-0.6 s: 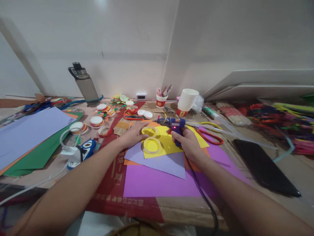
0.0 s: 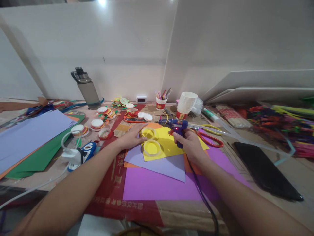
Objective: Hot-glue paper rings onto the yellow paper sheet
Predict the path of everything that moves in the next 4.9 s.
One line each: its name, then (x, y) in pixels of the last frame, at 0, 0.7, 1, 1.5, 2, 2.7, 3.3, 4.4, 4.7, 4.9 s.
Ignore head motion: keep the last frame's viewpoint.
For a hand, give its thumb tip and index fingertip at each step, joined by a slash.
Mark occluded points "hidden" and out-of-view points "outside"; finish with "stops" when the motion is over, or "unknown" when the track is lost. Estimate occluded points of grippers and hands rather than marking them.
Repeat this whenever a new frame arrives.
blue hot glue gun: (180, 127) (177, 128) (176, 128) (178, 128) (178, 128) (189, 122) (187, 123) (206, 113) stops
white paper ring: (148, 134) (148, 135) (148, 135) (147, 134) (148, 135) (149, 134) (148, 130) (173, 130) (168, 126) (162, 129)
left hand: (147, 138)/(149, 125) (147, 138)/(147, 126) (147, 139)/(148, 128) (147, 138)/(147, 127) (147, 138)/(147, 130) (147, 138)/(148, 127) (146, 134)/(146, 124) (172, 128)/(167, 130) (172, 117)/(167, 126) (175, 113)/(169, 124)
right hand: (172, 132)/(172, 131) (171, 134)/(171, 132) (170, 135)/(170, 131) (171, 135)/(172, 131) (171, 134)/(172, 131) (181, 128)/(182, 127) (179, 129)/(180, 128) (197, 117)/(199, 118) stops

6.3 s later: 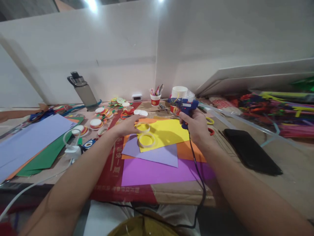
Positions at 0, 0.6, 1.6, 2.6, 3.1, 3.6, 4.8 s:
blue hot glue gun: (186, 106) (181, 111) (182, 111) (182, 110) (182, 110) (181, 110) (188, 104)
white paper ring: (143, 128) (142, 129) (144, 129) (137, 127) (131, 126) (132, 126) (166, 132)
white paper ring: (146, 140) (146, 140) (146, 140) (140, 139) (127, 138) (123, 135) (123, 135)
yellow paper sheet: (164, 134) (164, 134) (164, 134) (157, 130) (151, 136) (150, 136) (144, 134)
left hand: (143, 132)/(146, 117) (141, 133)/(143, 121) (138, 131)/(143, 120) (132, 126)/(136, 122) (129, 124)/(134, 122) (137, 131)/(137, 121) (168, 149)/(166, 123)
right hand: (179, 113)/(182, 113) (174, 118)/(176, 118) (174, 116)/(177, 117) (175, 116)/(177, 114) (176, 116)/(178, 115) (174, 117)/(178, 115) (181, 110)/(182, 110)

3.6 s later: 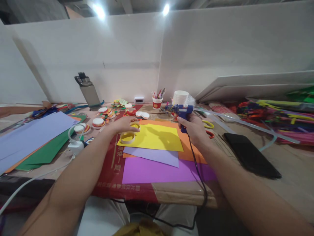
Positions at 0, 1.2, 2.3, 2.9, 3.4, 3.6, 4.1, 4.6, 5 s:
blue hot glue gun: (183, 111) (190, 106) (186, 109) (184, 112) (184, 115) (184, 114) (182, 116) (180, 118) (175, 122)
white paper ring: (134, 126) (167, 133) (162, 128) stops
yellow paper sheet: (152, 137) (146, 134) (142, 132) stops
left hand: (139, 131)/(139, 121) (169, 150)/(168, 124) (166, 133)/(161, 122) (166, 132)/(161, 125) (166, 130)/(162, 121) stops
right hand: (176, 118)/(180, 116) (183, 112)/(184, 111) (180, 114)/(181, 114) (178, 116)/(179, 117) (178, 119)/(179, 118) (179, 119)/(180, 118) (180, 123)/(179, 120) (180, 124)/(179, 122) (176, 127)/(174, 124)

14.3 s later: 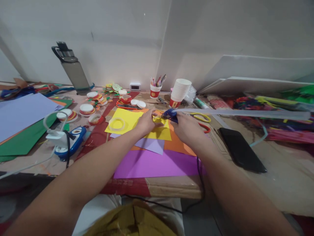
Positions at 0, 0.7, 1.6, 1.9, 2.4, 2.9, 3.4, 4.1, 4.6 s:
blue hot glue gun: (170, 115) (172, 115) (173, 115) (175, 114) (174, 112) (174, 111) (175, 111) (175, 110) (178, 109)
left hand: (163, 125)/(157, 110) (163, 125)/(157, 110) (163, 125)/(157, 111) (162, 124)/(157, 110) (159, 111)/(156, 108) (151, 103)/(153, 103) (141, 121)/(144, 115) (146, 119)/(145, 112) (144, 115)/(145, 110)
right hand: (172, 121)/(172, 118) (174, 122)/(174, 119) (174, 121)/(174, 118) (176, 120)/(177, 118) (175, 120)/(175, 117) (176, 119)/(174, 117) (175, 118)/(174, 116) stops

